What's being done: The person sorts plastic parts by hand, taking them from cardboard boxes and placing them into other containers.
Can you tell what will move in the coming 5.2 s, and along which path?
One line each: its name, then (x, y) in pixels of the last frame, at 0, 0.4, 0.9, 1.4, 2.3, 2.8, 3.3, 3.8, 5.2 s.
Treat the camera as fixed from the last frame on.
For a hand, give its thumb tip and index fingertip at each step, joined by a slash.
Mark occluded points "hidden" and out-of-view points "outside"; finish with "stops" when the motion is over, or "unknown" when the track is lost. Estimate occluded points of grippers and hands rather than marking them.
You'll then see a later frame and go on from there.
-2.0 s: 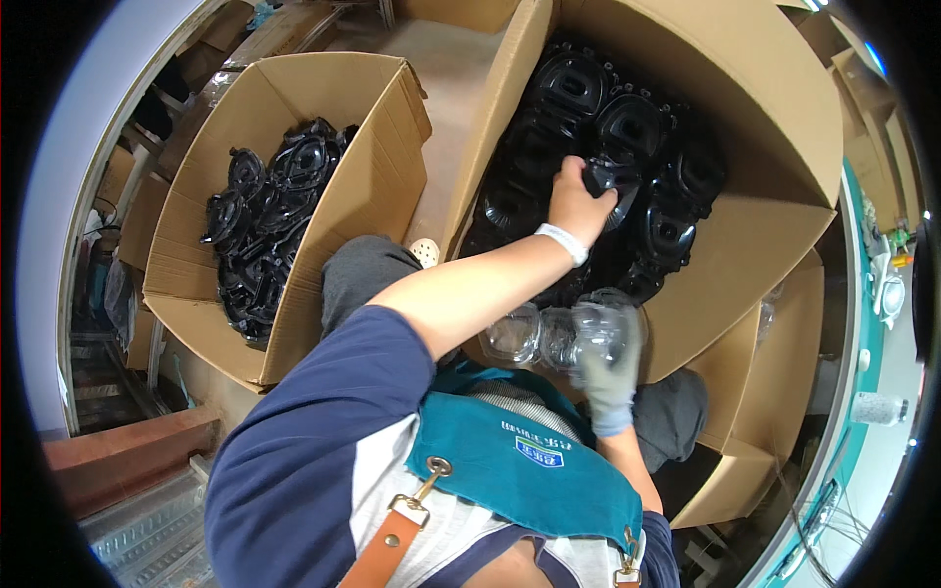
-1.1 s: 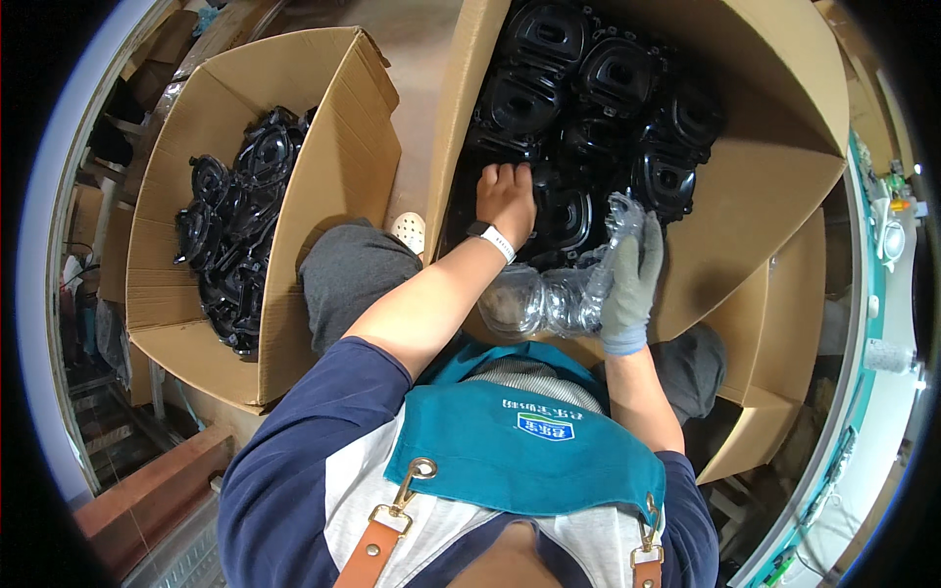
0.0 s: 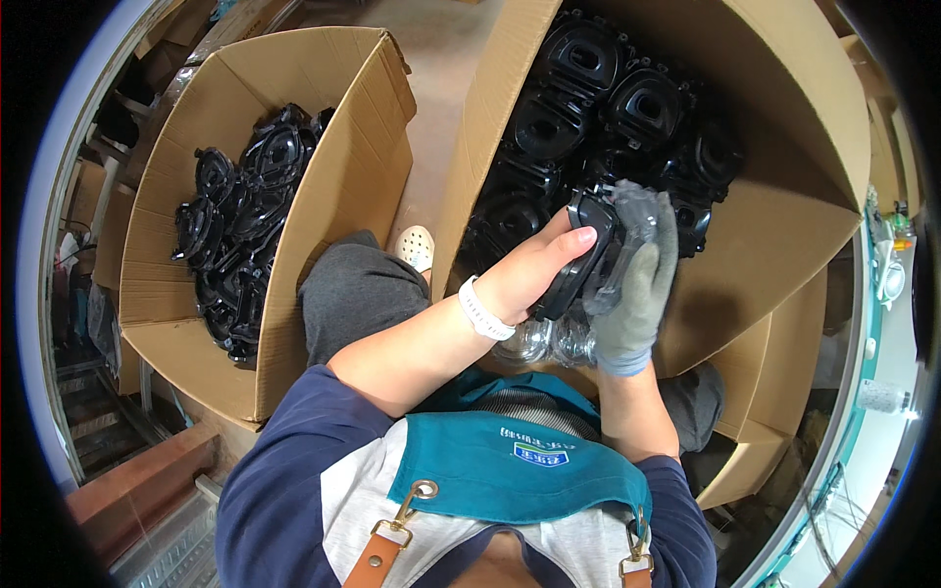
black plastic lamp housing: (576, 257) (579, 269) (580, 267) (600, 263) (577, 248) (594, 253) (594, 257) (200, 166) hidden
clear plastic lamp lens: (626, 243) (621, 260) (594, 260) (613, 258) (571, 242) (586, 270) (587, 267) (200, 159) hidden
clear plastic lamp lens: (520, 338) (520, 338) (520, 338) (520, 338) (520, 338) (520, 338) (520, 338) (510, 315) (649, 275)
left hand: (592, 228)/(612, 210) (607, 260)/(598, 209) (593, 238)/(595, 209) (600, 247)/(599, 208) (515, 179)/(566, 176) (519, 193)/(553, 202) (506, 187)/(553, 205) (201, 164)/(181, 174) (613, 318)/(619, 275)
right hand: (649, 244)/(657, 198) (622, 279)/(652, 221) (624, 256)/(617, 214) (646, 261)/(617, 233) (604, 289)/(603, 287) (652, 267)/(637, 256) (563, 298)/(655, 258) (481, 336)/(513, 291) (630, 280)/(635, 246)

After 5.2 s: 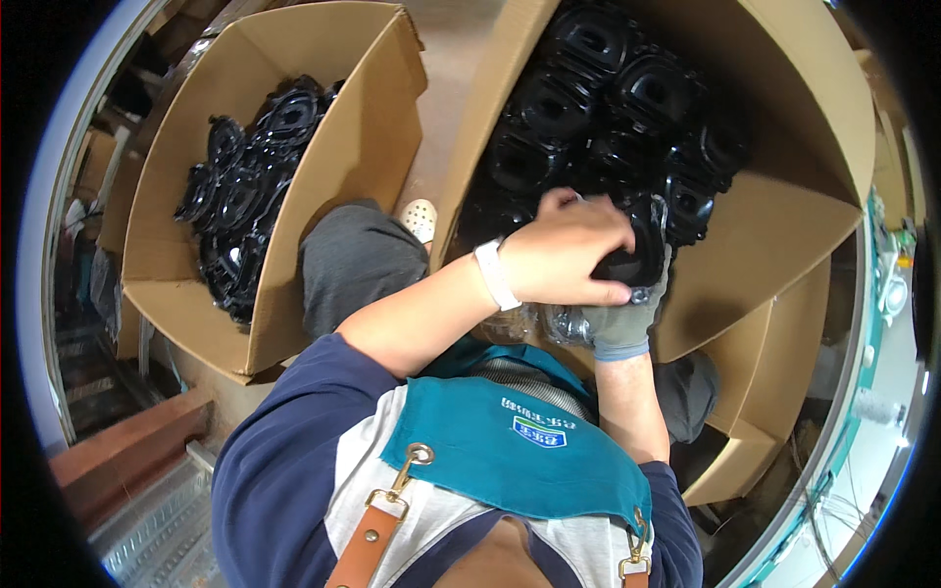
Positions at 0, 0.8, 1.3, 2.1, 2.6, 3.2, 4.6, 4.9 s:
black plastic lamp housing: (625, 250) (599, 246) (589, 236) (587, 213) (598, 220) (587, 216) (576, 244) (570, 233)
clear plastic lamp lens: (647, 250) (636, 234) (603, 235) (581, 209) (592, 230) (583, 220) (566, 261) (548, 236)
left hand: (608, 290)/(616, 248) (630, 267)/(624, 180) (592, 215)/(599, 161) (509, 141)/(563, 138) (507, 140)/(567, 143) (512, 144)/(570, 147) (507, 173)/(537, 186) (524, 149)/(550, 175)
right hand: (628, 255)/(634, 223) (632, 262)/(632, 219) (627, 242)/(598, 210) (604, 264)/(618, 237) (690, 251)/(658, 207) (558, 268)/(636, 203) (565, 287)/(633, 258) (554, 257)/(550, 235)

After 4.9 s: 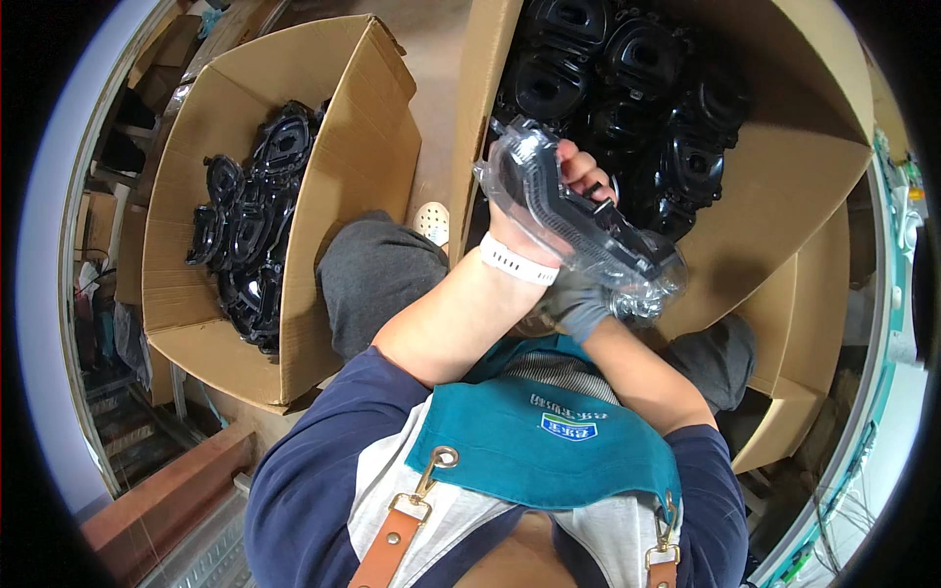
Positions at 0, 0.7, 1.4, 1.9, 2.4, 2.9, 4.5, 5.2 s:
black plastic lamp housing: (581, 213) (219, 187) hidden hidden hidden hidden hidden hidden
clear plastic lamp lens: (559, 220) (216, 180) hidden hidden hidden hidden hidden hidden
black plastic lamp housing: hidden (579, 196) (581, 199) (631, 204) (601, 215) (591, 220) (576, 181) (595, 201)
clear plastic lamp lens: (526, 287) (514, 274) (747, 308) (662, 201) (641, 207) (617, 203) (567, 178) (592, 222)
left hand: (518, 136)/(549, 158) (235, 179)/(216, 190) (574, 202)/(572, 222) (607, 195)/(621, 175) (606, 233)/(598, 155) (628, 260)/(599, 157) (479, 135)/(543, 123) (504, 155)/(554, 159)
right hand: (570, 239)/(563, 217) (500, 292)/(510, 245) (801, 331)/(772, 258) (637, 230)/(666, 195) (596, 253)/(649, 169) (588, 247)/(647, 165) (647, 231)/(630, 194) (644, 226)/(651, 198)

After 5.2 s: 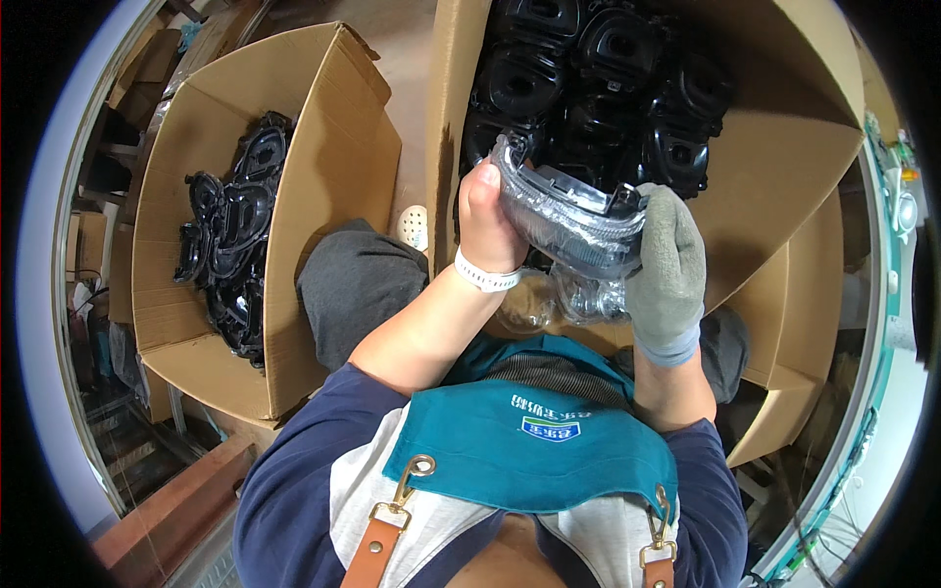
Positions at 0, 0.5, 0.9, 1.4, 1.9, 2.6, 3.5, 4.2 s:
black plastic lamp housing: (573, 203) (572, 241) (313, 159) (237, 290) stops
clear plastic lamp lens: (570, 225) (568, 260) (318, 175) hidden hidden hidden hidden hidden
black plastic lamp housing: (503, 149) (503, 149) (503, 149) (503, 149) (503, 143) (571, 165) (540, 207) (628, 245)
clear plastic lamp lens: (525, 303) (525, 303) (525, 303) (515, 297) (515, 287) (632, 188) (575, 201) (565, 203)
left hand: (477, 158)/(532, 159) (480, 227)/(514, 202) (268, 205)/(255, 173) (439, 215)/(434, 190) (495, 156)/(469, 167) (556, 161)/(545, 150) (487, 162)/(553, 144) (628, 329)/(665, 206)
right hand: (626, 227)/(633, 197) (548, 292)/(628, 238) (519, 250)/(550, 208) (490, 315)/(496, 279) (496, 302)/(511, 256) (612, 221)/(659, 185) (584, 248)/(627, 190) (560, 279)/(593, 227)

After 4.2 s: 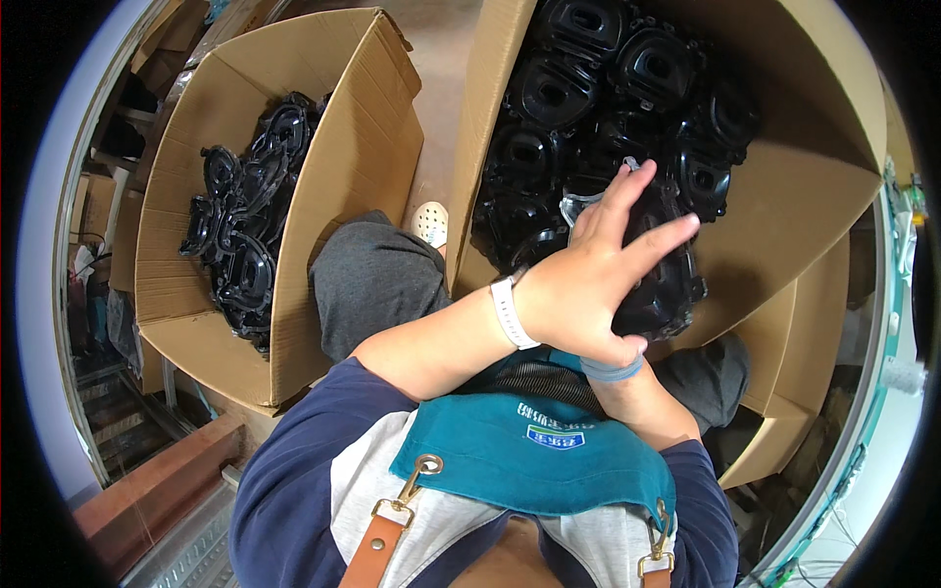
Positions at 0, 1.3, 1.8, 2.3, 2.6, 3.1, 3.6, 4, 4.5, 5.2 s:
black plastic lamp housing: (650, 265) (601, 230) (611, 281) (626, 229) (609, 211) (602, 207) (624, 229) (626, 235) (611, 239) (574, 263)
clear plastic lamp lens: (595, 218) (630, 216) (630, 296) (650, 224) (637, 206) (631, 203) (657, 257) (656, 264) (630, 259) (595, 299)
left hand: (643, 347)/(690, 230) (629, 249)/(613, 163) (620, 286)/(616, 250) (618, 214)/(592, 215) (514, 129)/(571, 131) (510, 137)/(564, 138) (523, 168)/(572, 177) (536, 175)/(581, 192) (518, 183)/(551, 200) (556, 192)/(566, 215)
right hand: (577, 291)/(613, 242) (673, 228)/(652, 184) (624, 337)/(625, 238) (637, 260)/(657, 208) (624, 272)/(632, 242) (641, 254)/(629, 247) (688, 256)/(678, 230) (661, 272)/(680, 241) (578, 302)/(659, 263) (581, 334)/(624, 253)

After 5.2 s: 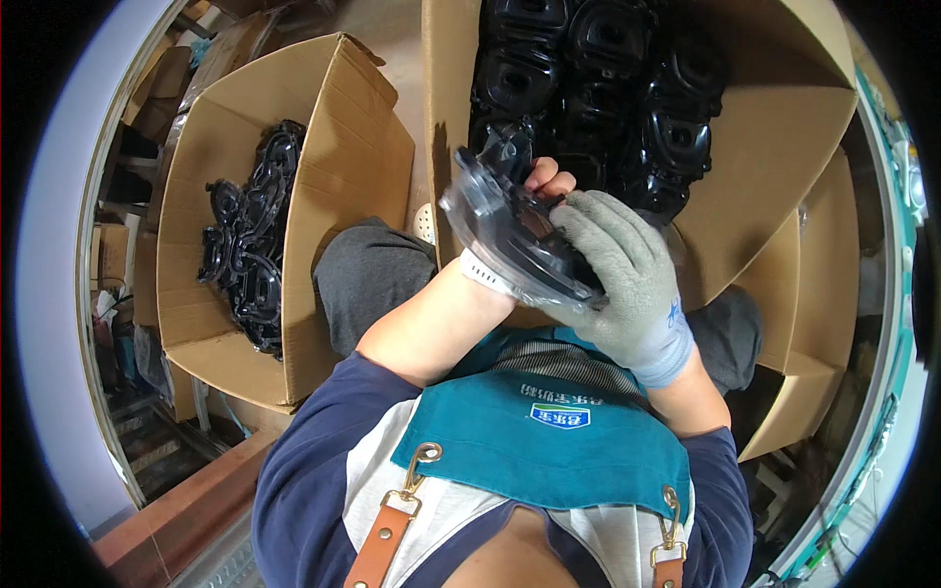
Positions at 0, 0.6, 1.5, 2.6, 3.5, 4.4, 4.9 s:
black plastic lamp housing: (537, 228) (226, 164) hidden hidden hidden hidden hidden
clear plastic lamp lens: (507, 238) (217, 158) hidden hidden hidden hidden hidden
black plastic lamp housing: hidden (513, 212) (498, 216) (508, 178) (546, 197) (551, 200) (553, 203)
clear plastic lamp lens: hidden (645, 230) (685, 208) (560, 186) (561, 182) (570, 179) (568, 176)
left hand: (509, 165)/(525, 186) (175, 207)/(188, 164) (522, 229)/(517, 219) (470, 198)/(504, 127) (565, 201)/(544, 135) (564, 203)/(554, 140) (571, 205)/(552, 139)
right hand: (557, 297)/(579, 209) (658, 208)/(682, 188) (677, 217)/(704, 180) (562, 231)/(592, 145) (579, 193)/(591, 138) (593, 201)/(593, 149) (578, 207)/(590, 155)

